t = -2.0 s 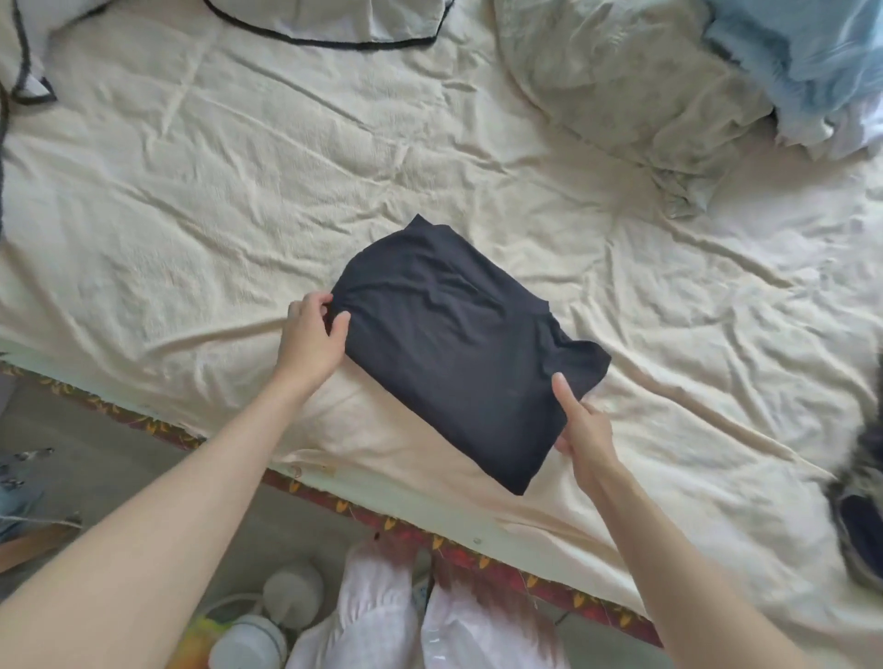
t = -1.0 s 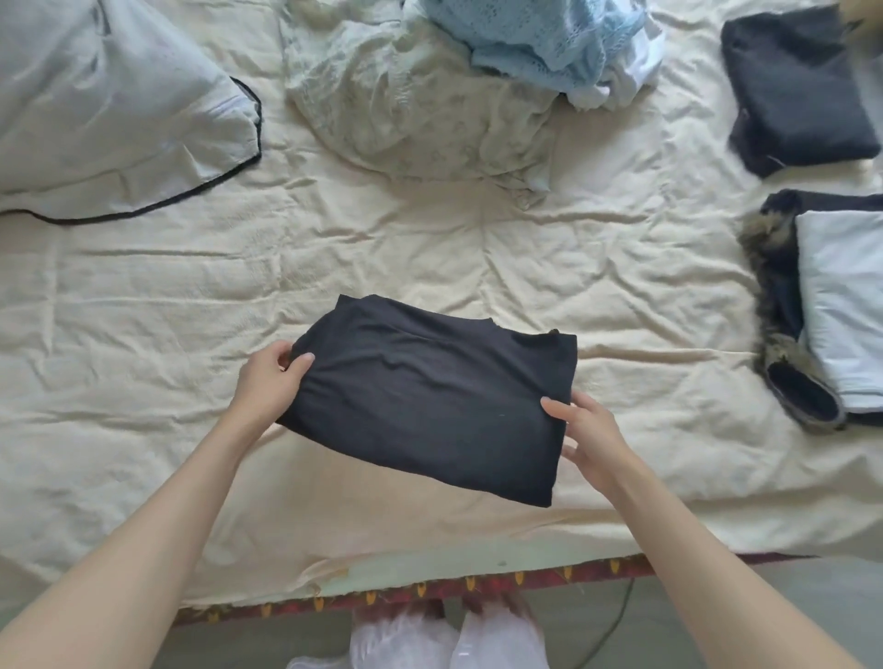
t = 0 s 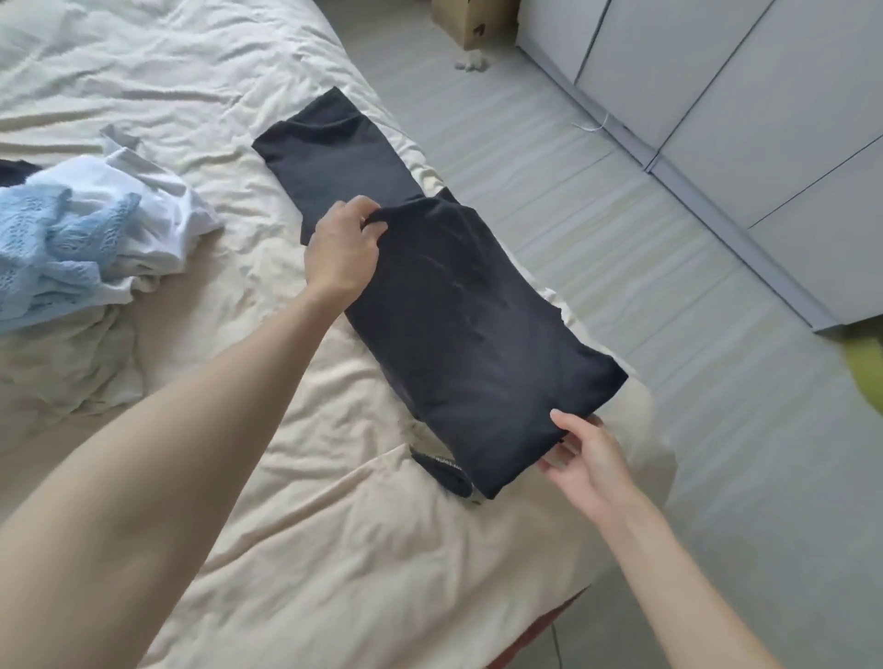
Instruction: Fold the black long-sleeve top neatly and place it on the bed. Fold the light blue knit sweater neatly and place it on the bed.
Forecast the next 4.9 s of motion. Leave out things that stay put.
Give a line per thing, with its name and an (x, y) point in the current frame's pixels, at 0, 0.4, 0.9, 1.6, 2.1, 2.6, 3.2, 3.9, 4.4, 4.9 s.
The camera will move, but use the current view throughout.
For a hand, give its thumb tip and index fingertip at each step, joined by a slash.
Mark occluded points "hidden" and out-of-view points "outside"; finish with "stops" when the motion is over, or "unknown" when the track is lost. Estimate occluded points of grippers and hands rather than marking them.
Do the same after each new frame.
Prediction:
black long-sleeve top: (469, 345) (487, 348) (285, 293) (285, 293) (285, 293) (285, 293) (285, 293) hidden hidden hidden
light blue knit sweater: (52, 251) (52, 251) (52, 251) (52, 251) outside (83, 418) outside hidden hidden hidden
left hand: (374, 212)/(373, 204) (456, 313)/(446, 269) (390, 391)/(387, 347) (152, 516)/(107, 464) (142, 513)/(114, 460) (26, 591)/(29, 552) unknown
right hand: (546, 417)/(551, 393) (552, 397)/(572, 385) (477, 431)/(488, 381) (77, 350)/(74, 306) outside (82, 550)/(99, 544) unknown

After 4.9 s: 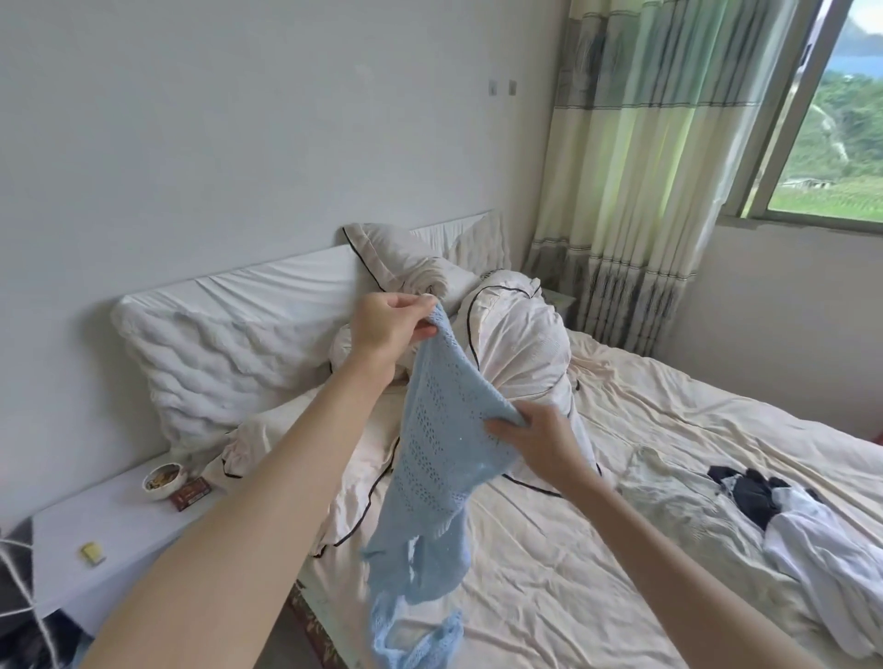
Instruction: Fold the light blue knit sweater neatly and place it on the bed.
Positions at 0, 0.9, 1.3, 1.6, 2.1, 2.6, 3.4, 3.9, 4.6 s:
light blue knit sweater: (439, 462) (500, 498) (488, 505) (513, 515) (527, 498) (534, 494) (542, 502) (535, 505) (526, 663)
left hand: (432, 301)/(431, 308) (486, 360)/(487, 362) (536, 326)/(534, 331) (545, 367)/(532, 362) (524, 328)/(536, 330) (546, 437)/(544, 424) (458, 364)/(450, 382) (425, 357)/(426, 365) (411, 591)/(409, 599)
right hand: (492, 427)/(508, 440) (559, 340)/(560, 345) (535, 344)/(530, 337) (540, 310)/(541, 322) (581, 380)/(569, 369) (592, 288)/(583, 304) (707, 350)/(709, 354) (717, 363)/(721, 379) (689, 613)/(726, 629)

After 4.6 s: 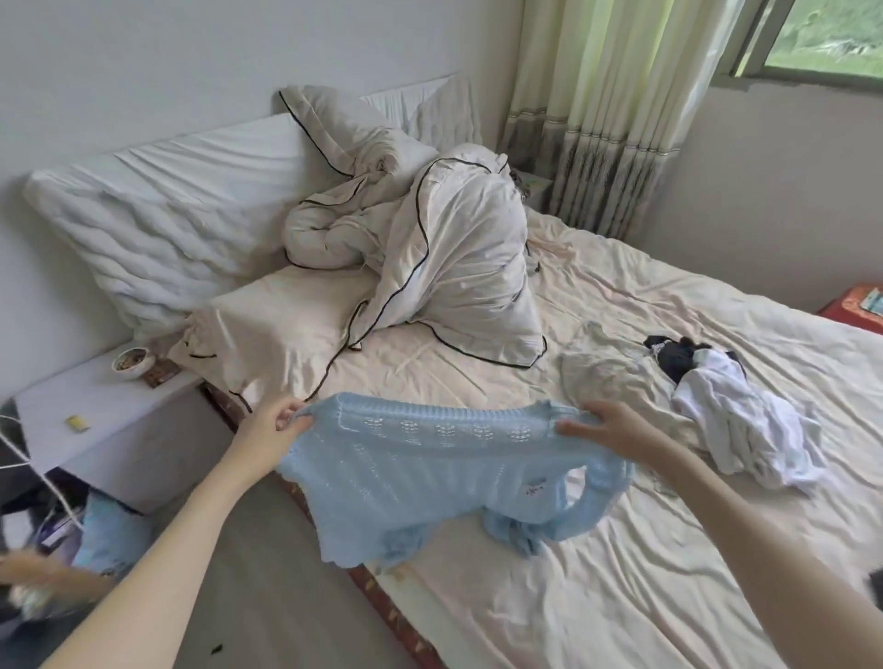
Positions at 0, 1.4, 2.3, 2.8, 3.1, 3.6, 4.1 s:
light blue knit sweater: (435, 476) (449, 472) (446, 448) (440, 450) (453, 462) (439, 458) (431, 456)
left hand: (314, 416)/(311, 421) (346, 343)/(334, 343) (390, 365)/(384, 365) (372, 387)/(365, 376) (342, 428)/(338, 431) (289, 402)/(287, 410) (361, 461)/(363, 463)
right hand: (552, 424)/(580, 434) (556, 336)/(580, 337) (506, 365)/(513, 365) (468, 395)/(476, 382) (405, 450)/(412, 432) (396, 463)/(407, 445) (393, 487)/(404, 470)

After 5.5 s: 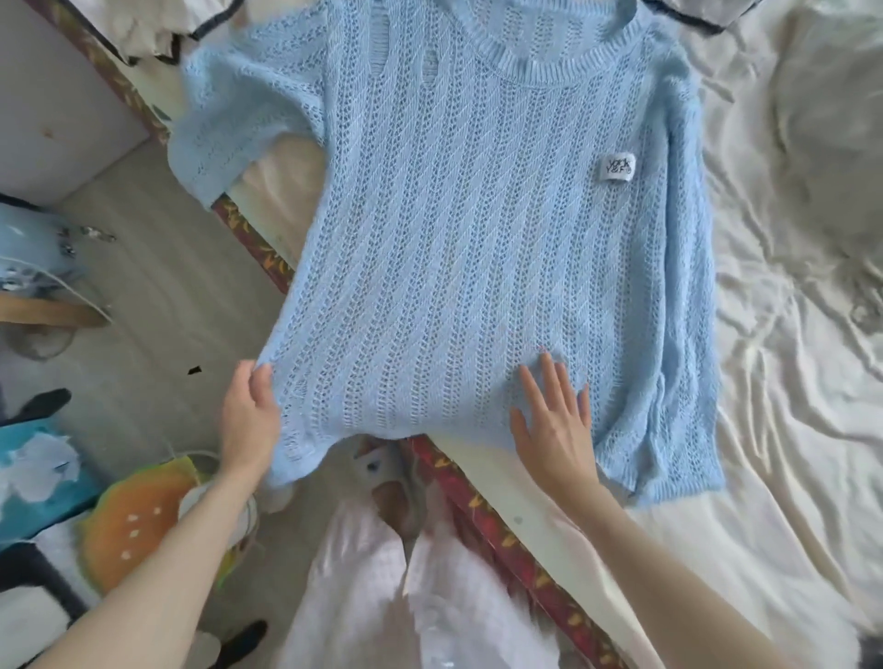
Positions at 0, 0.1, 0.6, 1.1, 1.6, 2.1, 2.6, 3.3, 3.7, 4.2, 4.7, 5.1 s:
light blue knit sweater: (483, 248) (478, 252) (491, 245) (517, 231) (542, 235) (527, 236) (588, 242) (508, 223) (520, 213) (546, 202) (548, 204) (526, 201)
left hand: (262, 364)/(271, 383) (267, 366)/(275, 382) (467, 391)/(473, 348) (531, 407)/(544, 363) (550, 399)/(550, 363) (601, 397)/(609, 359) (717, 316)/(693, 294) (599, 163)/(580, 139) (661, 112)/(653, 109) (702, 67)/(684, 82) (684, 88)/(676, 55) (698, 74)/(703, 49)
right hand: (515, 405)/(522, 361) (519, 422)/(520, 379) (646, 420)/(642, 422) (650, 417)/(641, 425) (698, 450)/(719, 461) (756, 370)/(746, 382) (694, 389)/(678, 374) (672, 231)/(661, 235) (667, 211)/(679, 213) (708, 201)/(689, 230) (691, 199)/(698, 197) (647, 246)/(642, 242)

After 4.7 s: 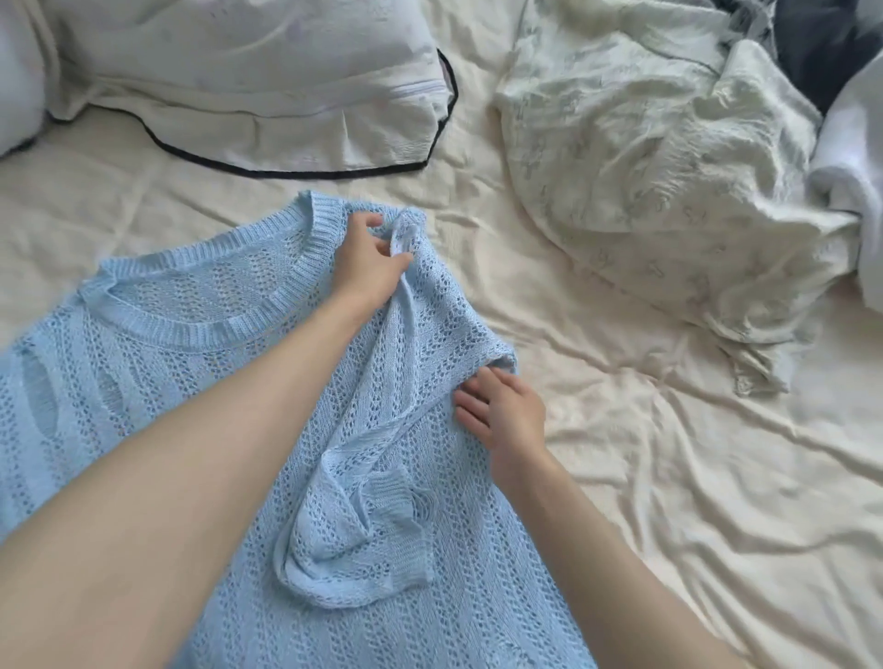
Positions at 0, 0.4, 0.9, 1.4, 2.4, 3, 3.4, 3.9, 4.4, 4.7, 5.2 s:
light blue knit sweater: (297, 490) (273, 497) (279, 512) (247, 539) (270, 515) (279, 516) (302, 513) (280, 495) (97, 598) (243, 529) (181, 581)
left hand: (407, 253)/(384, 222) (399, 252)/(392, 223) (357, 481)/(323, 480) (248, 505)/(240, 496) (151, 582)/(151, 588) (90, 635)/(95, 637) outside outside outside (6, 590)/outside outside/(12, 589)
right hand: (474, 372)/(478, 369) (447, 458)/(442, 450) (386, 517)/(405, 511) outside (220, 570)/(234, 580) (221, 631)/outside (101, 584)/(98, 491) (139, 579)/(133, 478) (162, 547)/(168, 482) (220, 579)/(237, 501) (248, 610)/(258, 529)

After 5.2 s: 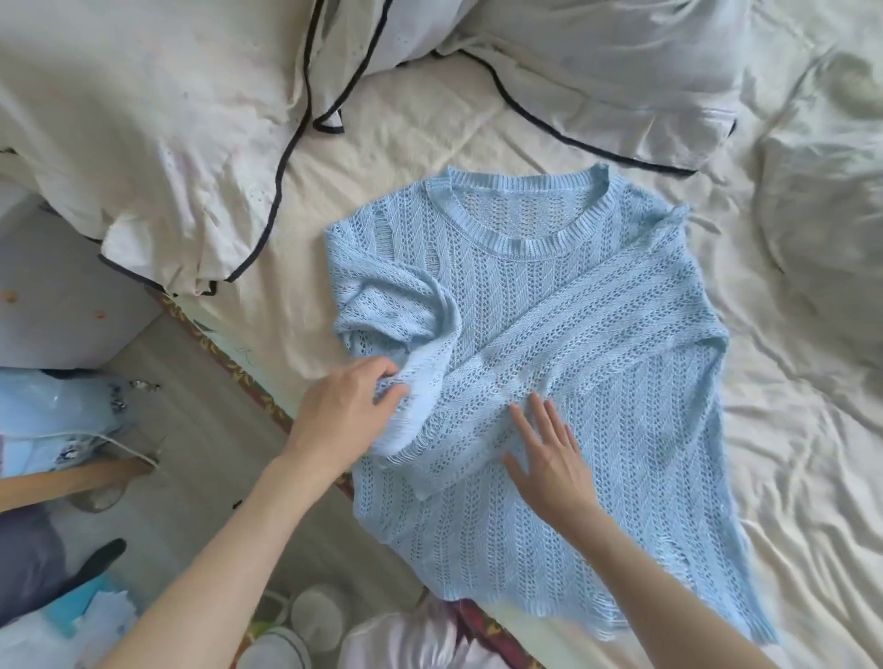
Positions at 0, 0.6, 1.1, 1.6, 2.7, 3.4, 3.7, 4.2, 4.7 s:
light blue knit sweater: (531, 393) (534, 392) (545, 404) (551, 406) (506, 372) (478, 345) (504, 367) (526, 397) (528, 404)
left hand: (408, 378)/(398, 363) (504, 440)/(482, 415) (550, 463)/(551, 431) (585, 467)/(593, 458) (351, 333)/(359, 340) (346, 333)/(341, 338) (350, 366)/(344, 374) (365, 462)/(365, 481) (372, 557)/(372, 554)
right hand: (499, 447)/(512, 395) (612, 452)/(598, 450) (643, 455)/(651, 443) (691, 444)/(694, 455) (381, 237)/(400, 227) (373, 224)/(387, 212) (461, 379)/(462, 343) (600, 451)/(606, 405) (685, 562)/(688, 533)

